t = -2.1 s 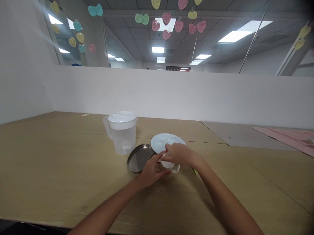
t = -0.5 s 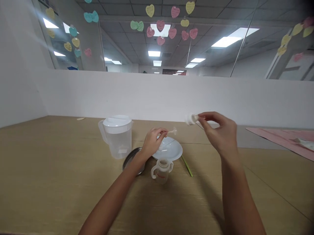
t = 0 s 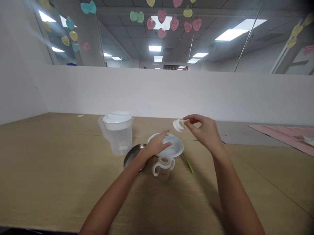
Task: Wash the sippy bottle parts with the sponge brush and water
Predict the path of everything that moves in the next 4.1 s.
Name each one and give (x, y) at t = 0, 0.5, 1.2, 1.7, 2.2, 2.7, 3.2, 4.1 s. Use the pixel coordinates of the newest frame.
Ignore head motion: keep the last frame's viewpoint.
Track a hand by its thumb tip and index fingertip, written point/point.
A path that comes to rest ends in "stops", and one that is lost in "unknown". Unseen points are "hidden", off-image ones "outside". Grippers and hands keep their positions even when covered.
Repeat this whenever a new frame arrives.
white screw collar ring: (178, 125) (170, 129) (159, 144) stops
clear silicone nipple: (182, 123) (174, 126) (171, 145) (170, 149) stops
translucent pitcher with white lid: (119, 133) (119, 133) (119, 133) (119, 133) (128, 129) (136, 124) stops
left hand: (172, 145)/(171, 132) (178, 134)/(175, 122) (160, 148)/(160, 139) (144, 122)/(143, 118) unknown
right hand: (187, 122)/(184, 120) (170, 128)/(170, 119) (173, 149)/(174, 145) (186, 142)/(185, 142) (190, 153)/(189, 154) stops

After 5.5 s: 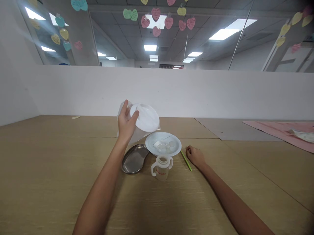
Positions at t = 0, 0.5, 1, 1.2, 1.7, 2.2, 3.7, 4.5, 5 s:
translucent pitcher with white lid: (138, 123) (139, 130) (135, 127) (137, 127) (142, 125) (140, 123) (115, 134) stops
yellow sponge brush with green handle: (185, 159) (185, 159) (185, 159) (185, 159) (185, 159) (185, 159) (185, 159) (183, 152) (184, 150)
left hand: (137, 112)/(128, 100) (145, 118)/(140, 102) (143, 120)/(137, 100) (144, 121)/(140, 100) (144, 119)/(139, 100) (143, 119)/(138, 98) (110, 113)/(99, 114) (169, 149)/(164, 149) (168, 146)/(165, 145)
right hand: (188, 151)/(187, 151) (188, 150)/(188, 152) (188, 150)/(188, 152) (188, 150)/(188, 152) (188, 150)/(188, 152) (188, 150)/(188, 152) (181, 155)/(187, 162) (182, 155)/(185, 159) (185, 154)/(187, 158)

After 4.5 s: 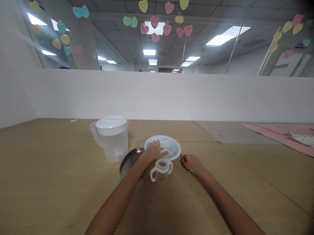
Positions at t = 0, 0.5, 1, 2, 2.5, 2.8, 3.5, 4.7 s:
thin straw with white weight: hidden hidden (166, 128) (162, 131) (162, 131) (153, 135) hidden (130, 159)
yellow sponge brush with green handle: (183, 156) (183, 154) (180, 140) (176, 142) (176, 143) (175, 141) (174, 143) (173, 143)
left hand: (168, 153)/(163, 153) (168, 150)/(164, 148) (166, 134)/(166, 133) (162, 132)/(163, 133) (161, 131)/(162, 137) (152, 134)/(152, 140) (146, 149)/(145, 150) (163, 155)/(164, 148)
right hand: (182, 159)/(185, 163) (185, 158)/(187, 162) (183, 148)/(180, 149) (182, 155)/(180, 154) stops

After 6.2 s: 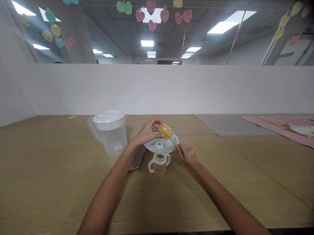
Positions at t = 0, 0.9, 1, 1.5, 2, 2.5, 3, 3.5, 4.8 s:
white screw collar ring: (159, 145) (159, 145) (159, 145) (159, 145) (159, 145) (159, 145) (159, 145) (159, 145) (164, 132)
clear dome bottle cap: (162, 129) (162, 128) (159, 130) (163, 131) (162, 129) (152, 123) (137, 144) hidden (139, 151)
left hand: (165, 139)/(162, 126) (163, 137)/(160, 125) (163, 138)/(159, 125) (167, 140)/(165, 129) (165, 136)/(163, 127) (153, 128)/(151, 119) (136, 148)/(140, 140) (152, 141)/(156, 137) (162, 138)/(166, 127)

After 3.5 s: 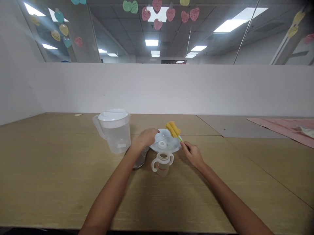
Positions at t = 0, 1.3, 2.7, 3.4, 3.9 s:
white screw collar ring: (162, 144) (168, 131) (166, 133) (168, 140) (166, 138)
yellow sponge brush with green handle: (179, 136) (179, 140) (179, 145) stops
left hand: (155, 140)/(159, 136) (166, 137)/(170, 126) (164, 141)/(171, 128) (164, 148)/(175, 135) (163, 145)/(171, 132)
right hand: (181, 144)/(182, 151) (182, 146)/(183, 152) (181, 150)/(183, 156) stops

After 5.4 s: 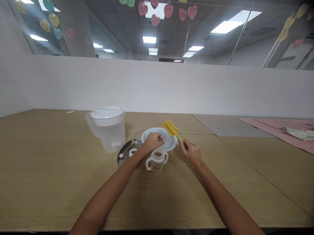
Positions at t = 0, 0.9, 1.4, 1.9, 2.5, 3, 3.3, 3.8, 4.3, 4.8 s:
clear sippy bottle with white handles: (157, 162) (157, 162) (157, 162) (157, 162) (157, 162) (157, 162) (157, 164) (161, 145) (149, 129) (153, 129)
white screw collar ring: (132, 153) (132, 153) (132, 153) (131, 149) (128, 162) (131, 156) stops
clear silicone nipple: (161, 142) (140, 127) (130, 160) (130, 162) (130, 162) (130, 162) hidden hidden hidden hidden
yellow sponge brush with green handle: (177, 136) (175, 138) (175, 137) (175, 139) (175, 139) (174, 140) (181, 132) (183, 131) (172, 138) (172, 139)
left hand: (163, 143)/(163, 142) (138, 130)/(138, 128) (136, 157)/(134, 150) (136, 152)/(131, 150) (134, 164)/(130, 158) (134, 151)/(135, 148) (163, 161)/(158, 149) (163, 152)/(166, 136) (153, 133)/(157, 125) (159, 132)/(163, 131)
right hand: (180, 142)/(183, 148) (179, 144)/(183, 150) (179, 144)/(183, 150) (179, 146)/(182, 151) (179, 146)/(182, 151) (177, 146)/(181, 151) (183, 140)/(183, 144) (186, 140)/(186, 136) (181, 145)/(177, 140) (179, 146)/(175, 141)

